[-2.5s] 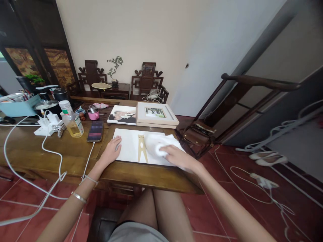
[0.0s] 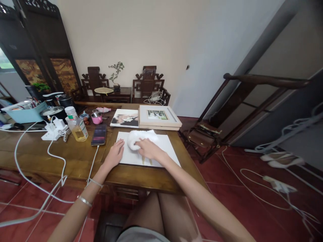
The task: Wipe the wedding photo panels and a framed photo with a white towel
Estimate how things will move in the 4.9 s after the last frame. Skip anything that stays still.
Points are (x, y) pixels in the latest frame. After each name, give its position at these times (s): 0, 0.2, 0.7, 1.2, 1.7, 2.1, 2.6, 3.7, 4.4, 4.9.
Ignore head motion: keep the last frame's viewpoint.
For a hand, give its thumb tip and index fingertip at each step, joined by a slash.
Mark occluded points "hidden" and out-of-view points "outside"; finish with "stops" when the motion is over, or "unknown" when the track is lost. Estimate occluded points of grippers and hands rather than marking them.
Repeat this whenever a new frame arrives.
white towel: (141, 139) (132, 132) (164, 135) (168, 149) (167, 149) (167, 148) (165, 143) (153, 165) (140, 143) (142, 139)
right hand: (141, 150)/(133, 146) (127, 139)/(122, 137) (161, 142)/(154, 140) (175, 164)/(162, 161) (169, 165)/(161, 163) (170, 163)/(162, 161) (163, 154)/(158, 152) (155, 187)/(142, 183) (135, 159)/(130, 154) (136, 149)/(132, 145)

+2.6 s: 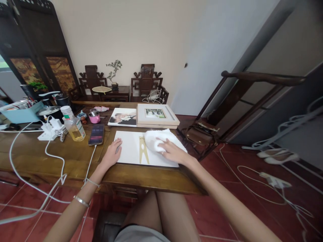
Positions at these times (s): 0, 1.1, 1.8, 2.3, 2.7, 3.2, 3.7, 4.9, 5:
white towel: (162, 141) (150, 164) (138, 142) (140, 138) (130, 152) (132, 132) (155, 134) (172, 165) (172, 164)
left hand: (121, 147)/(124, 142) (121, 147)/(124, 142) (121, 147)/(124, 141) (121, 147)/(124, 141) (112, 138)/(114, 133) (122, 147)/(124, 141) stops
right hand: (161, 152)/(155, 151) (152, 186)/(140, 182) (133, 158)/(128, 153) (134, 148)/(130, 144) (126, 169)/(120, 166) (125, 138)/(122, 138) (149, 138)/(146, 137) (175, 181)/(168, 179) (175, 180)/(169, 177)

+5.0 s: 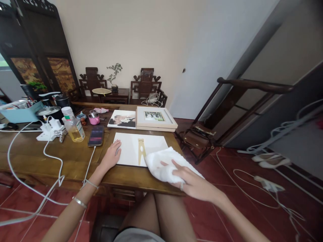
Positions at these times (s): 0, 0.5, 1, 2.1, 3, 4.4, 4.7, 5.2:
white towel: (171, 166) (160, 138) (168, 154) (141, 137) (128, 143) (166, 156) (164, 146) (167, 151)
left hand: (121, 149)/(124, 143) (121, 149)/(123, 144) (121, 149)/(123, 143) (121, 149)/(123, 143) (112, 139)/(116, 136) (121, 149)/(122, 143) stops
right hand: (173, 182)/(167, 179) (155, 143)/(153, 143) (166, 159)/(164, 159) (131, 146)/(128, 141) (123, 158)/(119, 153) (168, 169)/(162, 167) (166, 152)/(162, 151) (168, 162)/(163, 160)

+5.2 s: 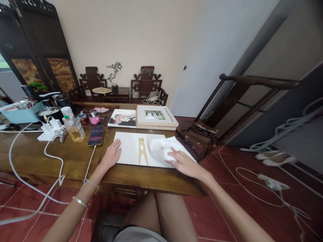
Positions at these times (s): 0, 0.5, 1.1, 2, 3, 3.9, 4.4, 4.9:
white towel: (168, 150) (154, 140) (161, 155) (154, 161) hidden (169, 162) stops
dark wedding photo panel with white back and stand: (143, 149) (143, 150) (140, 149) (129, 152) hidden hidden (119, 131) (121, 122)
white wedding close-up photo panel: (123, 118) (123, 118) (123, 118) (123, 118) (123, 118) (123, 118) (119, 108) (119, 109)
left hand: (121, 148)/(123, 143) (121, 148)/(123, 143) (118, 148)/(114, 142) (108, 150)/(101, 135) unknown
right hand: (169, 161)/(163, 158) (143, 142)/(140, 141) (162, 165)/(159, 166) (150, 175)/(148, 175) unknown

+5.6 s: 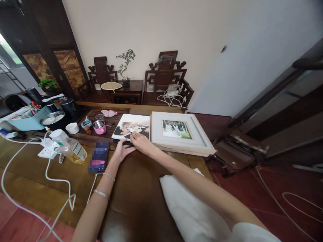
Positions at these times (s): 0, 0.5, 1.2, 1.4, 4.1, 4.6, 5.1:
white towel: (191, 207) (191, 207) (191, 207) (191, 207) (195, 201) (200, 190) (236, 189)
dark wedding photo panel with white back and stand: (126, 143) (132, 141) (134, 142) (134, 142) hidden hidden hidden
left hand: (127, 138)/(130, 138) (132, 136)/(131, 137) (132, 138)/(131, 143) (144, 133)/(139, 140) unknown
right hand: (134, 141)/(131, 136) (167, 126)/(164, 123) (203, 141)/(205, 145) (202, 138)/(206, 143) (204, 240)/(195, 232) (220, 231)/(203, 220) (274, 205)/(262, 196)

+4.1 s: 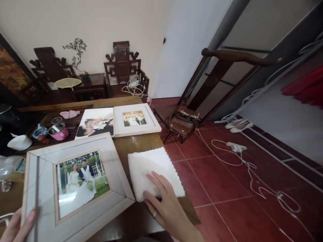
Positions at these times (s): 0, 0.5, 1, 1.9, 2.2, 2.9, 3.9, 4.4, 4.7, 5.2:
white towel: (153, 172) (157, 162) (173, 152) (155, 149) (150, 149) (145, 156) (150, 176) (143, 157) (149, 182) (144, 156)
framed photo of wedding couple in a garden: hidden hidden hidden (129, 167) (127, 167) (125, 169) stops
right hand: (152, 198)/(145, 195) (164, 186)/(154, 184) (183, 155)/(179, 151) (164, 165)/(154, 166) (157, 168)/(144, 162) (148, 180)/(136, 173) (153, 205)/(137, 195) (147, 181)/(130, 174) (158, 216)/(133, 205) (146, 179)/(131, 171)

